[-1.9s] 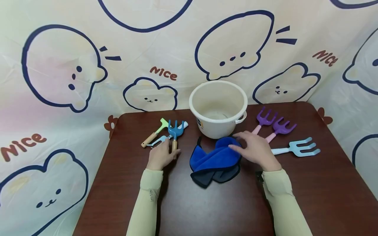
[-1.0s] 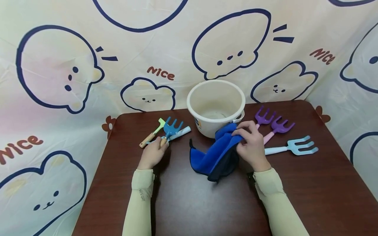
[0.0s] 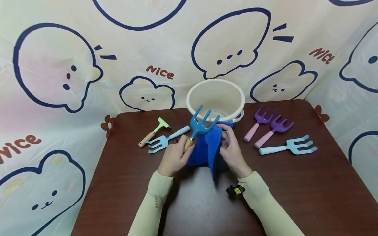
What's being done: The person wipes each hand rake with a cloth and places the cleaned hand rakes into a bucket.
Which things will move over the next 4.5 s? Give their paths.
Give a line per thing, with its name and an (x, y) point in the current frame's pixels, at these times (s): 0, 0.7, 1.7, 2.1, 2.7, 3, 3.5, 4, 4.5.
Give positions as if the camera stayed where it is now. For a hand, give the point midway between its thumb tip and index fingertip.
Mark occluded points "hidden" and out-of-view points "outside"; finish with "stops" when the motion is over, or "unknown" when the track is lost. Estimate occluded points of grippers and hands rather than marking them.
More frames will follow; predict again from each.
dark blue hand rake with wooden handle: (196, 132) (208, 137) (208, 139) (211, 139) (211, 144) (210, 142) (206, 137) (213, 140) (213, 139)
blue and gray cloth: (210, 149) (210, 152) (216, 150) (221, 150) (234, 146) (251, 133) (218, 146) (215, 145) (218, 144)
left hand: (188, 145) (198, 150) (199, 150) (199, 150) (199, 154) (198, 151) (198, 147) (205, 151) (204, 151)
right hand: (211, 134) (213, 136) (222, 133) (230, 131) (249, 121) (264, 114) (220, 131) (220, 131) (223, 130)

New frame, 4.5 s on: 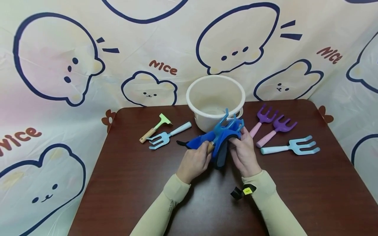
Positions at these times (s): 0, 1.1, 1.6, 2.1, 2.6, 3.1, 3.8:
dark blue hand rake with wooden handle: (216, 138) (217, 144) (213, 139) (220, 144) (222, 144) (221, 147) (214, 151)
blue and gray cloth: (221, 142) (236, 144) (234, 141) (235, 140) (236, 143) (255, 137) (236, 155)
right hand: (226, 129) (248, 120) (237, 125) (239, 124) (242, 125) (269, 115) (218, 146)

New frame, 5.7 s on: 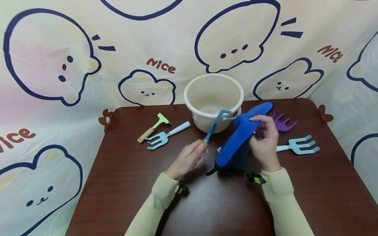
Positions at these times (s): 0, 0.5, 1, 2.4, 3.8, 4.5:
dark blue hand rake with wooden handle: (209, 136) (210, 143) (206, 150) (209, 135) (205, 145) (202, 142)
blue and gray cloth: (239, 139) (230, 133) (226, 133) (222, 144) (215, 155) (211, 164)
left hand: (202, 150) (205, 156) (203, 154) (207, 148) (198, 150) (190, 145)
right hand: (244, 124) (220, 132) (211, 139) (218, 131) (204, 146) (203, 145)

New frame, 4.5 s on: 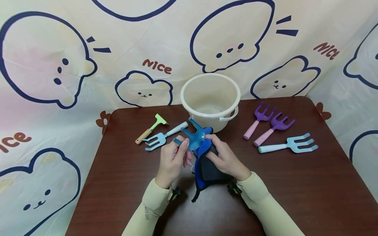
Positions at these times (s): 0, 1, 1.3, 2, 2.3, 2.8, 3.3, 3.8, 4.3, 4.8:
dark blue hand rake with wooden handle: (199, 142) (193, 138) (145, 125) (167, 116) (177, 94) (201, 79) (210, 97) (207, 106) stops
blue and gray cloth: (208, 164) (209, 165) (217, 160) stops
left hand: (186, 146) (172, 140) (125, 129) (146, 120) (158, 97) (188, 79) (200, 92) (199, 100) (199, 96) (177, 84)
right hand: (200, 145) (200, 146) (213, 135) (214, 135) (213, 135) (212, 138) stops

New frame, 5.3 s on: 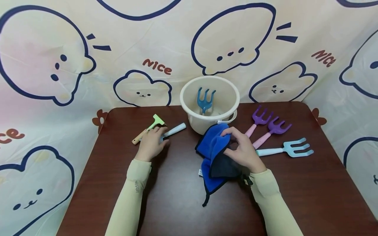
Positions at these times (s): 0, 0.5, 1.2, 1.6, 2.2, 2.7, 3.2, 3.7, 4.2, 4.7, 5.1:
blue and gray cloth: (217, 159) (217, 159) (218, 159) (218, 159) (218, 159) (218, 157) (214, 159) (213, 161) (223, 156) (232, 150) (229, 146)
light blue hand rake: (164, 136) (166, 142) (170, 145) (167, 146) (165, 143) (155, 119) (200, 132) (212, 137) (214, 139) (217, 141) (213, 139)
left hand: (164, 134) (164, 143) (171, 147) (166, 151) (158, 152) (152, 129) (194, 141) (204, 148) (206, 149) (210, 153) (207, 151)
right hand: (217, 141) (218, 140) (217, 141) (216, 141) (216, 141) (222, 133) (219, 128) (220, 130) (234, 123) (249, 123) unknown

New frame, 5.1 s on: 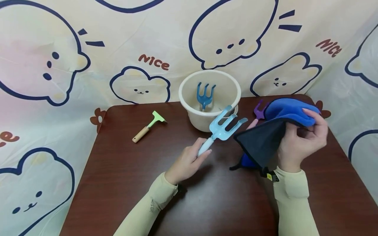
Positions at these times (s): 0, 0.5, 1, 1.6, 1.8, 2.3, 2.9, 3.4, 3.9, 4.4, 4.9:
blue and gray cloth: (230, 144) (225, 140) (221, 146) (232, 140) (235, 140) (243, 138) (254, 134) (214, 151) (215, 151) (220, 149) hidden
light blue hand rake: (213, 138) (212, 136) (220, 129) (219, 145) (219, 145) (224, 148) (210, 135) (215, 133) (215, 131) (215, 129) (214, 137)
left hand: (207, 149) (206, 148) (208, 152) (213, 153) (214, 153) (216, 158) (205, 146) (204, 145) (203, 142) stops

